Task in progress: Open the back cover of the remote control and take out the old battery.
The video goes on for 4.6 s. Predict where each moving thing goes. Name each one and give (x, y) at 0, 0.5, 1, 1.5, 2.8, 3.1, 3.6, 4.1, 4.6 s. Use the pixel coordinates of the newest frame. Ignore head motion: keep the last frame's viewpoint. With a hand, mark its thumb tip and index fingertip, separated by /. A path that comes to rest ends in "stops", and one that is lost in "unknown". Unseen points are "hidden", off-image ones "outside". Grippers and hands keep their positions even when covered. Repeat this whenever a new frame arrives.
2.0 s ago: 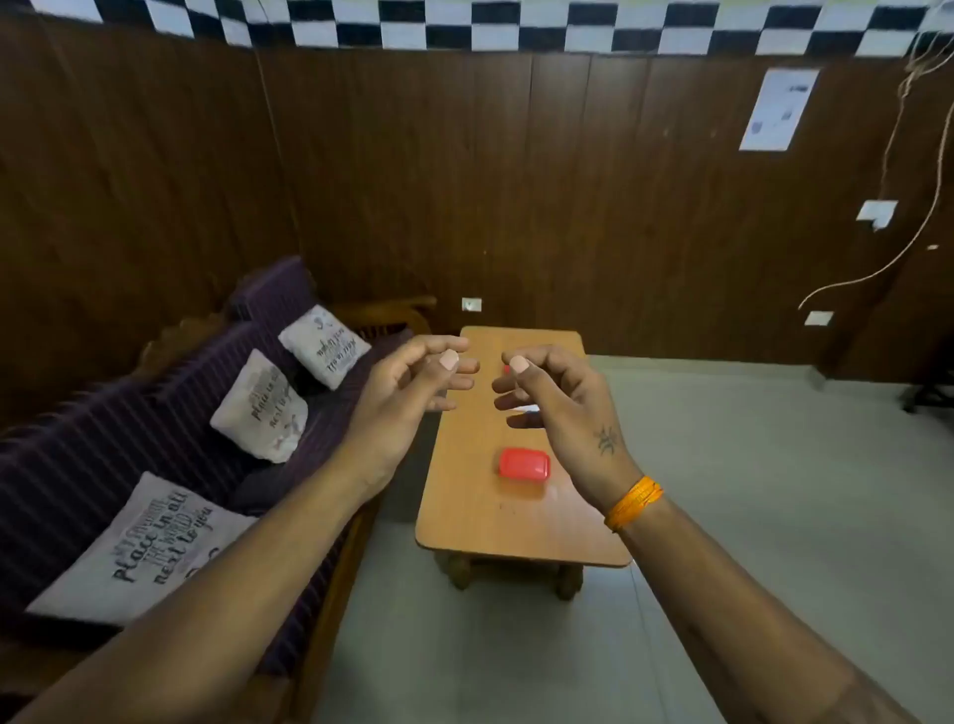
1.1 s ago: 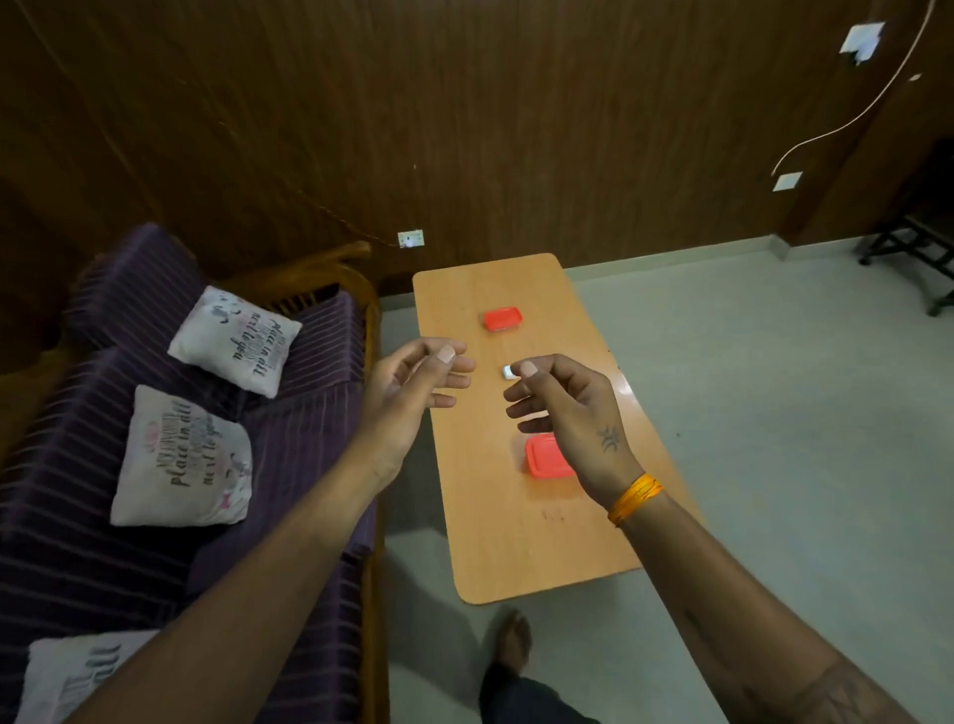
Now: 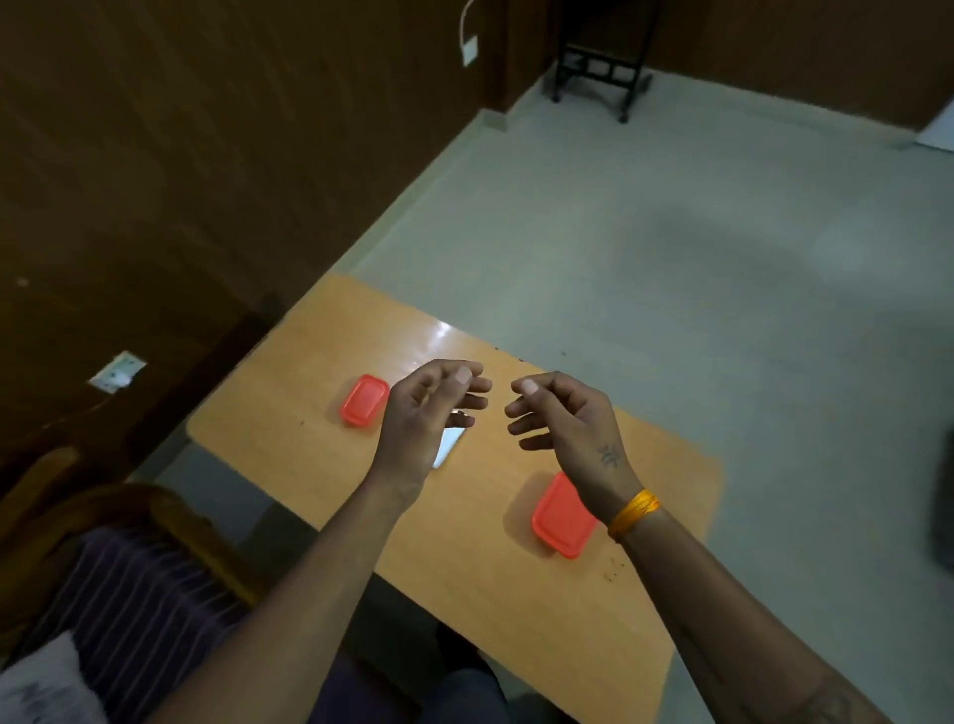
white remote control: (449, 442) (449, 442) (449, 442) (449, 442) (449, 442) (441, 446) (418, 476) (412, 484) (412, 483)
white battery cover: (443, 454) (443, 454) (443, 454) (443, 454) (443, 454) (436, 460) (409, 495) (402, 504) (404, 505)
left hand: (456, 373)/(474, 373) (436, 370)/(454, 371) (397, 359)/(410, 364) (383, 385)/(390, 389) (419, 450)/(428, 451) (427, 454)/(426, 456) (400, 484)/(408, 482) (397, 491)/(400, 492) (399, 488)/(403, 494)
right hand: (533, 383)/(517, 392) (522, 387)/(504, 391) (452, 391)/(441, 392) (436, 421)/(429, 421) (445, 453)/(448, 448) (436, 455)/(443, 452) (406, 489)/(406, 491) (401, 492)/(401, 498) (402, 491)/(399, 498)

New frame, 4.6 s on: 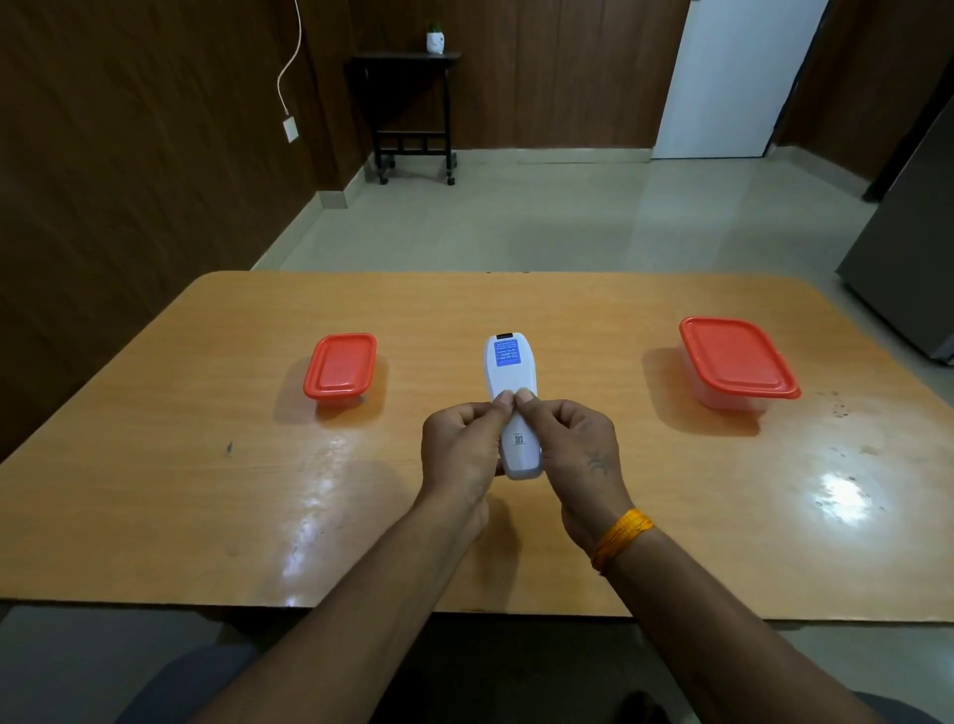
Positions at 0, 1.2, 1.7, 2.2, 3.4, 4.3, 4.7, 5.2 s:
white remote control: (513, 403) (484, 407) (488, 418) (493, 418) (489, 426) (479, 426) (476, 432) (488, 440)
white battery cover: (520, 446) (541, 413) (564, 427) hidden hidden (572, 430) stops
blue battery: hidden (509, 432) (507, 440) (507, 445) (495, 456) (485, 452) (492, 452) hidden
blue battery: hidden (500, 435) (499, 443) (500, 446) (488, 456) (478, 452) (475, 460) (480, 471)
left hand: (509, 396)/(515, 412) (473, 390)/(486, 387) (473, 401)/(490, 399) (485, 394)/(497, 397) (485, 403)/(495, 413) (479, 402)/(489, 423) (474, 409)/(484, 422) (479, 451)/(488, 424)
right hand: (520, 392)/(512, 424) (532, 397)/(542, 398) (553, 431)/(581, 416) (511, 442)/(511, 429) (498, 449)/(500, 443) (494, 472)/(484, 460) (506, 451)/(502, 450) (503, 420)/(510, 449)

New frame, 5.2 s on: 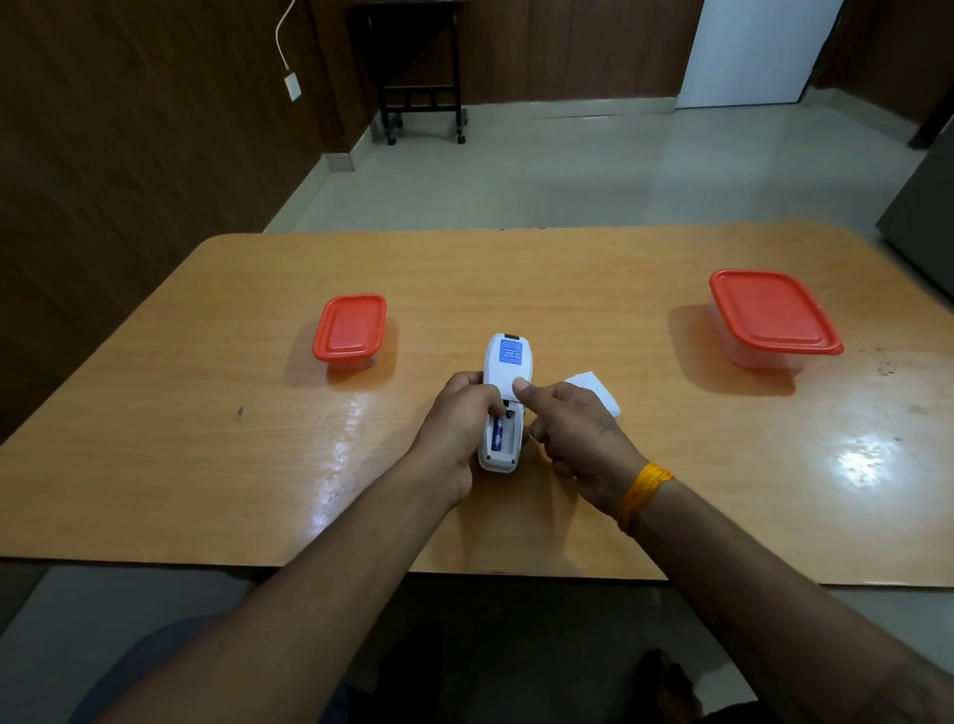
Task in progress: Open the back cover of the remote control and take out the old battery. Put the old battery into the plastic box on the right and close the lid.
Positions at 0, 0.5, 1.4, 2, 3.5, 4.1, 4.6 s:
white remote control: (504, 402) (503, 404) (519, 407) (515, 421) (555, 428) stops
blue battery: (496, 433) (490, 444) (462, 395) (491, 422) (669, 438) (671, 442) (673, 454)
left hand: (495, 412)/(504, 384) (490, 413)/(514, 388) (479, 396)/(486, 400) (498, 429)/(500, 418) (680, 440)/(666, 429) (683, 445)/(660, 416) (707, 381)/(694, 368)
right hand: (520, 380)/(528, 410) (505, 385)/(526, 416) (518, 384)/(546, 419) (513, 401)/(544, 409) (692, 420)/(706, 423) (711, 435)/(710, 450) (783, 372)/(782, 391)

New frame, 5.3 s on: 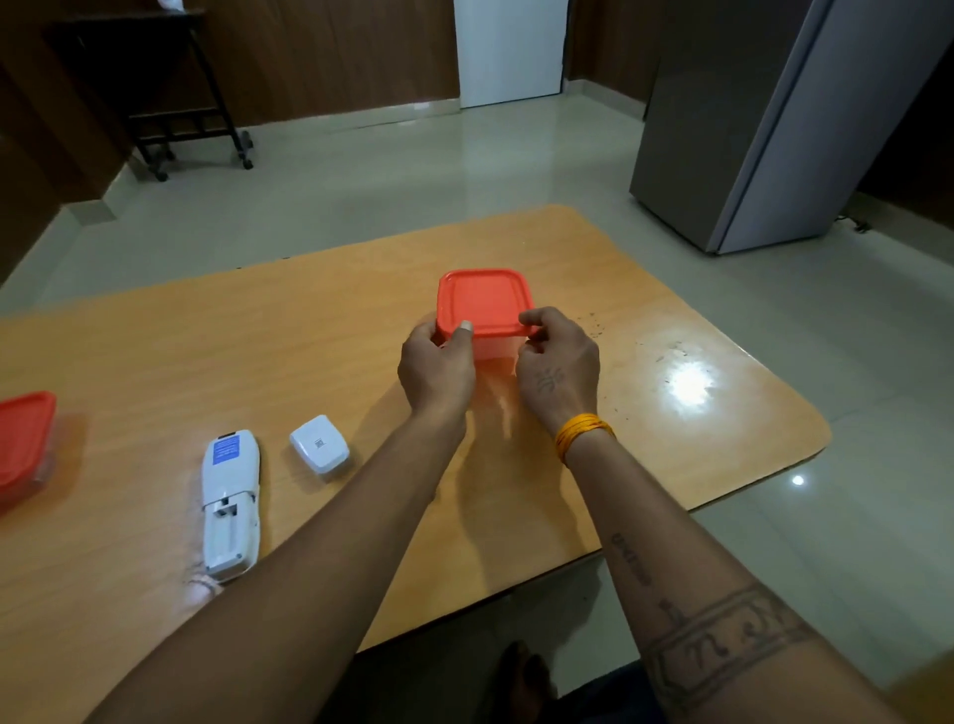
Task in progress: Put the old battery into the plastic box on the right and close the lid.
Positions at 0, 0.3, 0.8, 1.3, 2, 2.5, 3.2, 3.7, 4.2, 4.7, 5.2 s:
blue battery: (426, 480) (426, 480) (426, 480) (426, 480) (426, 480) (426, 480) (426, 480) (426, 480) (426, 480) (420, 462) (393, 354)
blue battery: (406, 484) (406, 484) (406, 484) (406, 484) (406, 484) (406, 484) (406, 484) (406, 484) (406, 484) (407, 473) (364, 362)
large red lid: (484, 302) (408, 304) (250, 368) (249, 369) (253, 335) (407, 306) (498, 370) (500, 378) (489, 379) stops
large clear plastic box: (487, 331) (408, 345) (249, 407) (257, 418) (263, 394) (303, 381) (381, 354) (388, 364) (377, 372) stops
left hand: (462, 316)/(456, 319) (351, 309)/(352, 300) (302, 417)/(157, 343) (290, 448)/(189, 354) (161, 379)/(227, 364) (215, 392)/(226, 379) (339, 350)/(324, 358) (355, 364)/(338, 369) (398, 458)/(393, 443) (406, 471)/(386, 477) (360, 375)/(353, 377)
right hand: (533, 349)/(523, 319) (450, 333)/(446, 319) (284, 420)/(271, 390) (285, 363)/(294, 358) (351, 363)/(349, 344) (460, 320)/(459, 316) (547, 357)/(553, 358) (540, 362)/(559, 364) (411, 459)/(428, 430) (420, 460)/(437, 450) (402, 360)/(413, 367)

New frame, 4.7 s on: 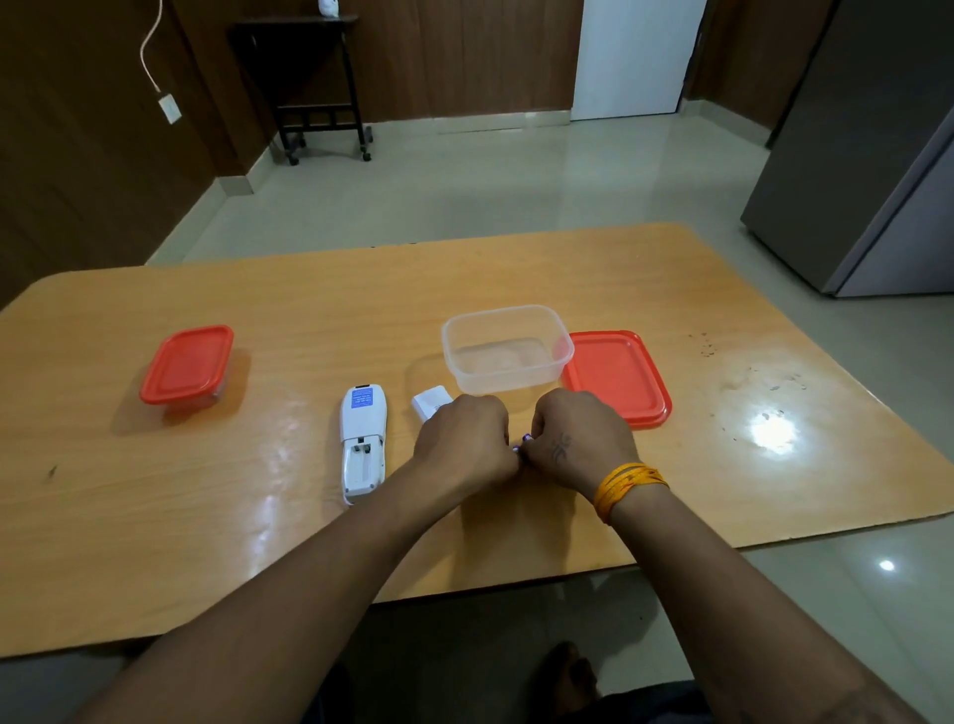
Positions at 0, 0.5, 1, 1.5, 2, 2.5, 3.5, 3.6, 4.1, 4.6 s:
blue battery: (528, 440) (520, 338) (523, 352) (526, 365) (529, 379) (529, 379) (529, 379) (529, 379) (529, 379) hidden
blue battery: (516, 448) (494, 342) (498, 354) (501, 366) (505, 378) (505, 378) (505, 378) (505, 378) (505, 378) hidden
large red lid: (616, 378) (616, 378) (616, 378) (616, 378) (639, 370) (554, 308) (500, 329) (502, 334) (506, 338) (529, 319)
large clear plastic box: (507, 349) (507, 349) (507, 349) (507, 349) (507, 349) (507, 349) (507, 349) (507, 349) (508, 364) (526, 342)
left hand: (514, 446)/(495, 448) (486, 353)/(479, 354) (486, 351)/(487, 345) (582, 383)/(575, 407) (619, 398)/(602, 393) (470, 259)/(504, 320) (463, 317)/(448, 326) (460, 325)/(443, 322) (455, 323)/(450, 347) (495, 350)/(490, 349)
right hand: (527, 439)/(542, 433) (525, 346)/(533, 354) (533, 345)/(536, 344) (632, 374)/(648, 359) (650, 381)/(668, 393) (604, 324)/(600, 315) (553, 322)/(561, 319) (555, 323)/(561, 323) (566, 339)/(570, 332) (575, 295)/(562, 325)

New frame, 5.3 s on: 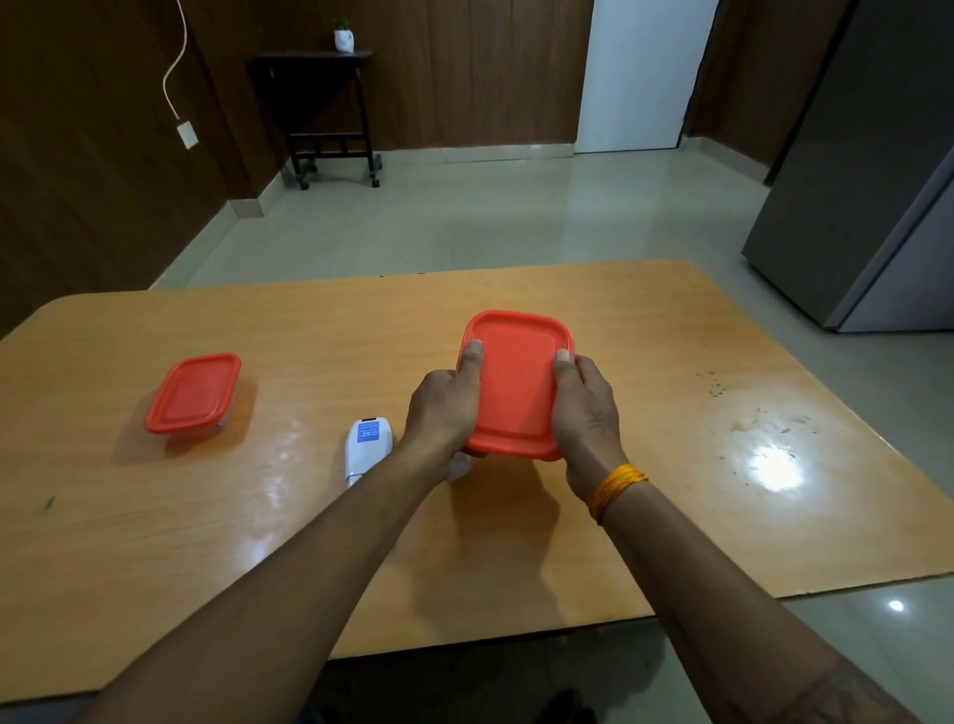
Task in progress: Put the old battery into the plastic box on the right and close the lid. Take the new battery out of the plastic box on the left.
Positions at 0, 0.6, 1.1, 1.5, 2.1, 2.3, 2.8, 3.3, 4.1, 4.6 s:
large red lid: (516, 384) (513, 421) (514, 384) (583, 347) (676, 275) (686, 264) (692, 254) (688, 256) (688, 256) hidden
large clear plastic box: (516, 400) (513, 434) (514, 399) (584, 364) (675, 294) (684, 284) (690, 275) (685, 274) (685, 274) hidden
left hand: (473, 332)/(486, 395) (484, 328)/(481, 389) (474, 318)/(478, 372) (545, 360)/(539, 358) (646, 296)/(645, 294) (659, 275)/(657, 276) (672, 253)/(661, 262) (622, 275)/(623, 283) (150, 422)/(169, 420) (126, 398)/(155, 405)
right hand: (570, 342)/(542, 366) (548, 338)/(528, 412) (569, 360)/(565, 370) (638, 344)/(628, 341) (717, 282)/(719, 277) (719, 274)/(721, 271) (732, 257)/(741, 254) (713, 291)/(703, 297) (259, 419)/(251, 430) (202, 435)/(203, 404)

